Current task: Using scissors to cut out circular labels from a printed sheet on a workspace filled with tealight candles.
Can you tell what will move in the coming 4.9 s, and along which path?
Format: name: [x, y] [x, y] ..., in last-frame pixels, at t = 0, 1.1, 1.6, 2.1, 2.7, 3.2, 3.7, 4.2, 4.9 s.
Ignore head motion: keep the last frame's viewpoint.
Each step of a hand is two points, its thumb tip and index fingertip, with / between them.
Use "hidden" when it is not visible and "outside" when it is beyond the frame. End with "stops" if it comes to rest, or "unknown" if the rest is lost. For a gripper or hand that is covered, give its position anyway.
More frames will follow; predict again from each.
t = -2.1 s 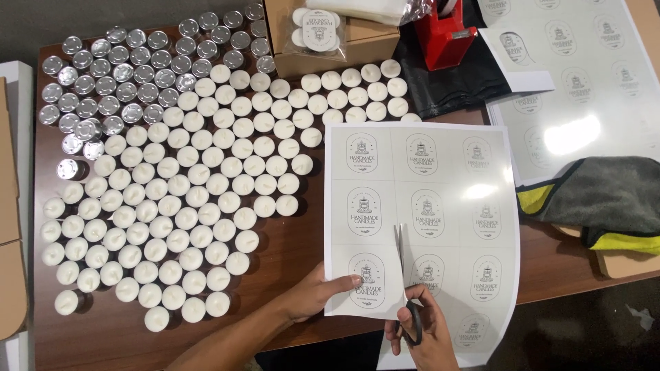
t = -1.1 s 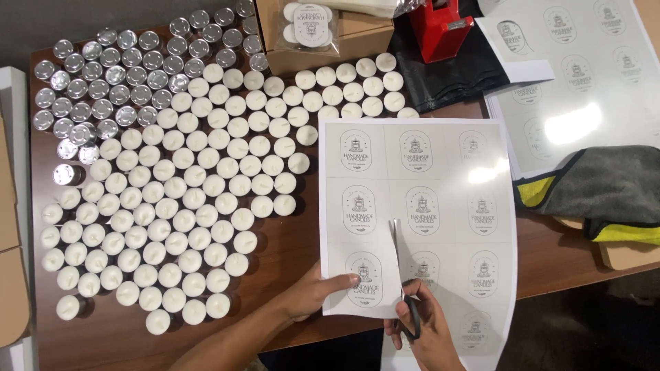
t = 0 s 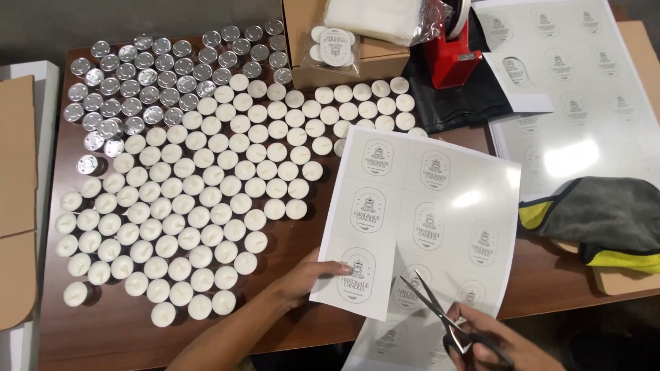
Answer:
black-handled scissors: [447, 322] [435, 279] [433, 280] [433, 277] [431, 274] [431, 275] [435, 277] [434, 275] [424, 269]
left hand: [351, 271]/[363, 251] [355, 282]/[369, 265] stops
right hand: [475, 348]/[443, 323] [445, 292]/[443, 291] [451, 292]/[440, 291] [448, 297]/[442, 287] [456, 290]/[438, 283] [457, 295]/[439, 284] [449, 304]/[441, 283] [449, 300]/[441, 280] [438, 293]/[431, 275]

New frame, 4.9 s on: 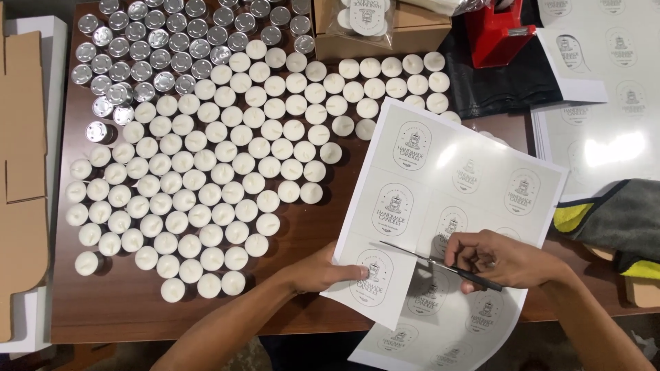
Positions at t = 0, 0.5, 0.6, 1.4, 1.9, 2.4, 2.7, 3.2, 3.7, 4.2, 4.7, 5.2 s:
black-handled scissors: [443, 266] [443, 265] [442, 265] [428, 258] [429, 234] [429, 216] [420, 214] [417, 214] [411, 210] [408, 211] [441, 202] [521, 190]
large printed label sheet: [449, 241] [449, 241] [449, 241] [450, 245] [452, 232] [459, 225] [449, 218] [447, 216] [447, 213] [449, 216] [468, 233] [468, 233]
small square label piece: hidden hidden hidden hidden hidden hidden hidden hidden hidden [376, 240] [368, 224] [351, 184]
left hand: [367, 275]/[382, 255] [366, 275]/[381, 252] [368, 275]/[381, 256] [370, 255]/[379, 257] [374, 234]/[382, 237] [379, 212]/[372, 229] [379, 218]/[373, 233] [380, 216]/[374, 232] [377, 216]/[377, 227] [380, 220]/[379, 231] [366, 207]/[370, 222] [334, 187]/[344, 173]
right hand: [458, 293]/[451, 272] [456, 292]/[449, 272] [456, 291]/[449, 271] [442, 281]/[437, 266] [445, 257]/[440, 244] [440, 239]/[439, 219] [429, 238]/[427, 218] [427, 236]/[426, 217] [421, 233]/[421, 214] [416, 234]/[414, 215] [445, 230]/[444, 207] [502, 239]/[494, 186]

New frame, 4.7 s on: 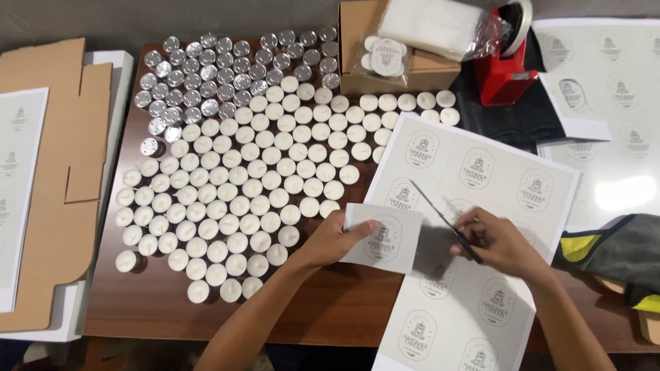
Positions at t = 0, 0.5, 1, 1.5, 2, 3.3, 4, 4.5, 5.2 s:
black-handled scissors: [451, 226] [527, 216] [450, 196] [412, 212] [393, 233] stops
small square label piece: [381, 238] [366, 202] [378, 208] [345, 201] [342, 201] [347, 205] [351, 208] stops
left hand: [379, 222]/[382, 237] [351, 203]/[360, 192] [365, 220]/[361, 202] [358, 206]/[358, 201] [350, 205]/[354, 201] [353, 210]/[358, 205] [357, 215]/[361, 208] [360, 213]/[363, 211] [362, 213]/[364, 215]
right hand: [455, 252]/[454, 231] [508, 261]/[501, 212] [399, 210]/[421, 196] [392, 238]/[410, 209] [381, 259]/[394, 235] [383, 254]/[397, 239] [378, 255]/[393, 242] [380, 256]/[395, 241] [380, 262]/[398, 240]

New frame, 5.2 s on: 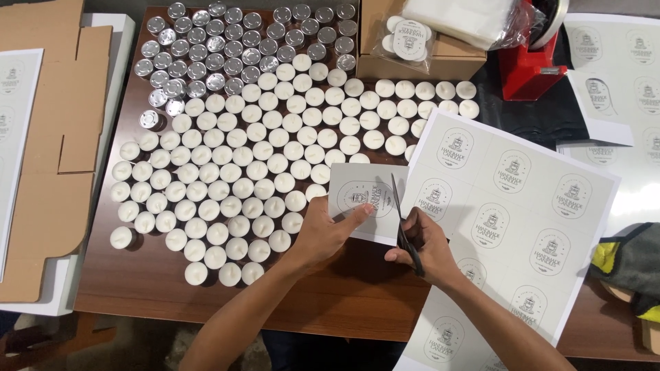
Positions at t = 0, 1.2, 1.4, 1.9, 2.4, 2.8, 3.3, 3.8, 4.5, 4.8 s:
black-handled scissors: [403, 227] [398, 228] [399, 228] [399, 227] [399, 231] [399, 231] [397, 233] stops
small square label piece: [366, 201] [363, 202] [363, 203] [364, 203] [362, 204] [360, 205] [357, 206] [353, 208] [350, 210] [345, 213]
left hand: [376, 204]/[377, 207] [366, 209]/[371, 203] [365, 208]/[372, 204] [369, 209]/[374, 208] [364, 211]/[363, 219] [361, 210]/[360, 219] [354, 214]/[359, 216] [346, 219]/[352, 218] [342, 225]/[350, 223] [339, 230]/[342, 230]

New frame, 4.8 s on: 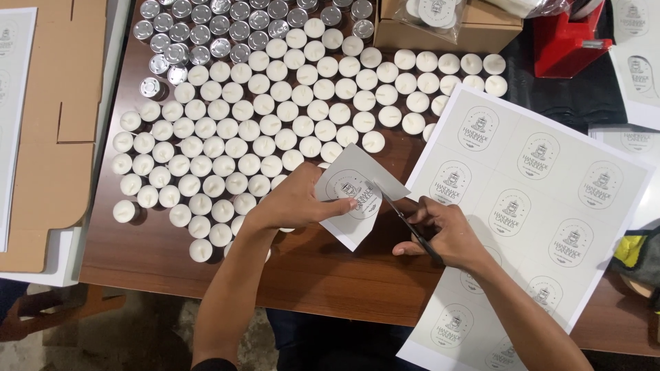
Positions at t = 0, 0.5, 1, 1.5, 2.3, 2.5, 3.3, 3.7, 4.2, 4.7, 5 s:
black-handled scissors: [406, 222] [402, 222] [401, 223] [422, 205] [405, 216] stops
small square label piece: [357, 194] [358, 193] [356, 197] [389, 160] [371, 174] [371, 173] [368, 169] [370, 168] [372, 171] stops
left hand: [349, 211]/[352, 212] [353, 209]/[358, 206] [349, 214]/[354, 212] [335, 164]/[359, 126] [388, 188]/[376, 177] [388, 188]/[374, 176] [394, 188]/[381, 167] [391, 188]/[378, 165] [393, 194]/[382, 168] [395, 194]/[387, 170] [395, 195]/[388, 174]
right hand: [396, 250]/[410, 229] [390, 252]/[405, 230] [387, 254]/[403, 231] [401, 233]/[423, 217] [378, 234]/[406, 216] [378, 233]/[406, 217] [388, 236]/[410, 223] stops

